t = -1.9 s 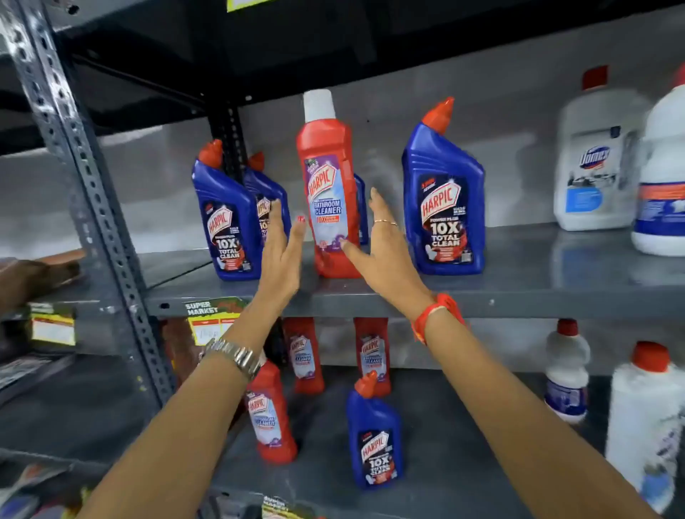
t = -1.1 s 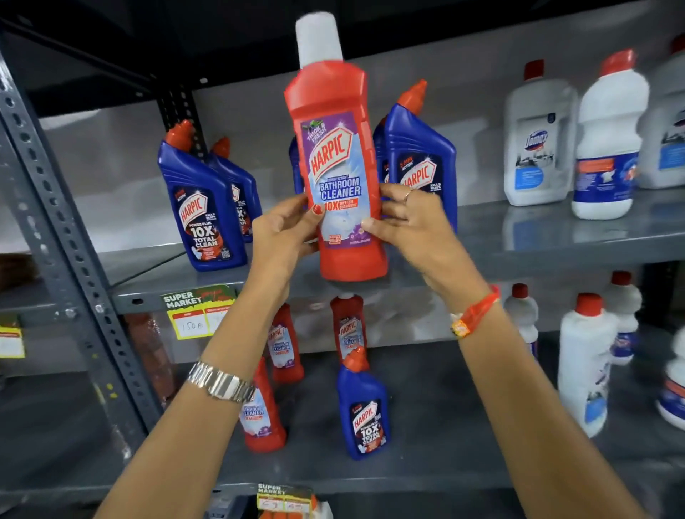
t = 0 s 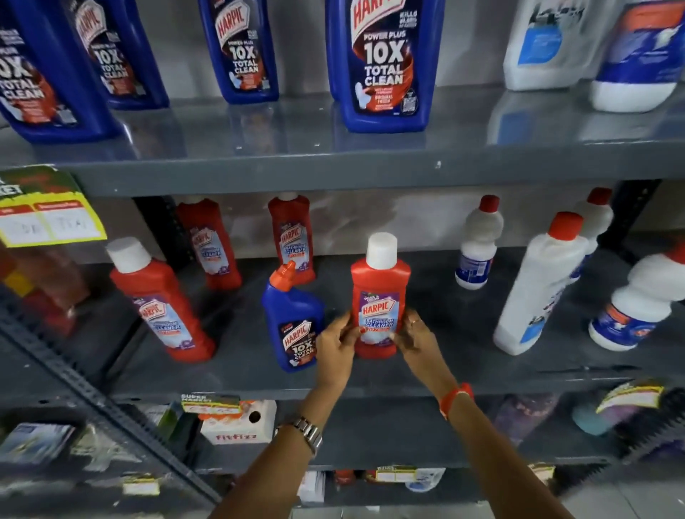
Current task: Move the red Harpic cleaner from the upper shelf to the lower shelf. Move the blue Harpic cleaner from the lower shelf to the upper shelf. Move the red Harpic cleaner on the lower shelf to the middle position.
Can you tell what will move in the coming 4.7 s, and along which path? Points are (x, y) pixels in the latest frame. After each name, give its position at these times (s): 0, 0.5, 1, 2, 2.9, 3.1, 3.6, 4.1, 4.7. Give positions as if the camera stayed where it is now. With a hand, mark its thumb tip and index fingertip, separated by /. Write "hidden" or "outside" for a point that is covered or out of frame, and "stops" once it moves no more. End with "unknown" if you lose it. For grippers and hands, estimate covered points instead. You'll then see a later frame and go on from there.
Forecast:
red Harpic bathroom cleaner bottle: (379, 300) (379, 299) (379, 299) (379, 299) (379, 299) (379, 299) (329, 300) (282, 304) (285, 307)
blue Harpic toilet cleaner bottle: (293, 321) (293, 321) (294, 328) outside (204, 30) stops
left hand: (358, 328)/(354, 310) (275, 343)/(252, 322) (274, 352)/(272, 325) outside (259, 245)/(256, 215) (346, 292)/(331, 263) (306, 309)/(308, 293) (262, 312)/(250, 290) (138, 69)/(88, 7)
right hand: (389, 334)/(388, 317) (349, 332)/(346, 320) (316, 349)/(319, 325) (210, 16)/outside (404, 256)/(411, 225) (391, 306)/(406, 274) (334, 317)/(342, 298) (290, 320)/(307, 290) (263, 112)/(262, 56)

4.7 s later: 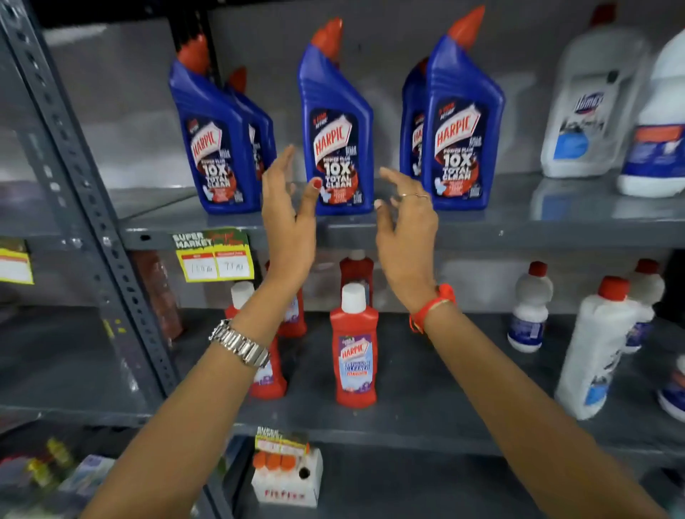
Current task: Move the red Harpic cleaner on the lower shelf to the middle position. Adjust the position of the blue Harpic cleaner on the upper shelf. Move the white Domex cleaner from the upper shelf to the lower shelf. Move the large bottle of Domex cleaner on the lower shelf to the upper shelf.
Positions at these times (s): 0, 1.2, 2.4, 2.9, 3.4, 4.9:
small white bottle with red cap and blue label: (659, 123) (659, 123) outside (573, 334) (506, 370) (536, 369)
large white Domex cleaner bottle: (597, 351) (597, 351) (597, 351) (597, 351) (597, 351) outside
left hand: (314, 178)/(292, 148) (477, 96)/(441, 64) outside (605, 358)/(580, 340) (523, 388)/(501, 364) (665, 377)/(646, 341)
right hand: (379, 201)/(382, 169) (540, 158)/(560, 118) outside (590, 407)/(591, 361) (509, 419)/(517, 390) outside

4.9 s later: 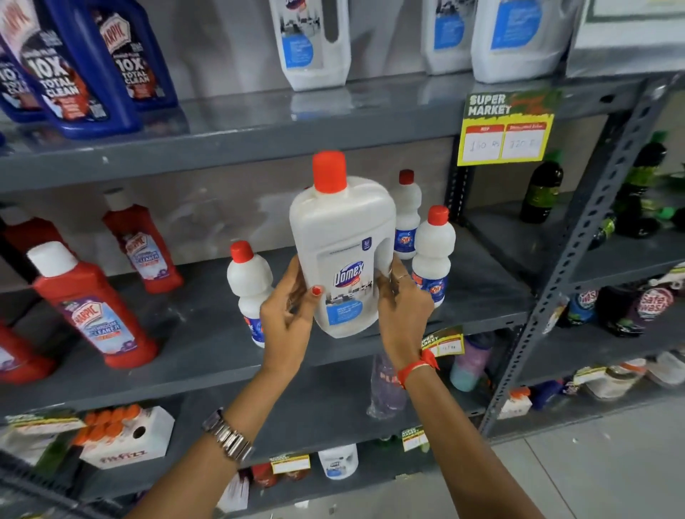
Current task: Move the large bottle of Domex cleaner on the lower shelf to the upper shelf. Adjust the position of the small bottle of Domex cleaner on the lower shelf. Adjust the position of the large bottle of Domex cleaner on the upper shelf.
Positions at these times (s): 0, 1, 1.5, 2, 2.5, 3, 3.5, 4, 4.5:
small white bottle with red cap and blue label: (253, 294) (253, 294) (253, 294) (253, 294) (268, 292) (327, 283) (314, 280) stops
large white Domex cleaner bottle: (344, 250) outside (266, 37) (266, 37) (266, 37) (266, 37) (266, 37) outside outside
left hand: (318, 283)/(310, 253) outside (225, 11)/outside (239, 286)/(219, 260) (274, 308)/(258, 288) (332, 296)/(315, 277) (277, 192)/(257, 164) (295, 75)/(266, 32) (302, 71)/(271, 19)
right hand: (380, 274)/(393, 253) (342, 6)/outside (371, 38)/(382, 1) (286, 318)/(292, 286) (264, 341)/(286, 312) (321, 328)/(342, 301) (341, 226)/(351, 194) (317, 85)/(362, 16) (323, 85)/(355, 42)

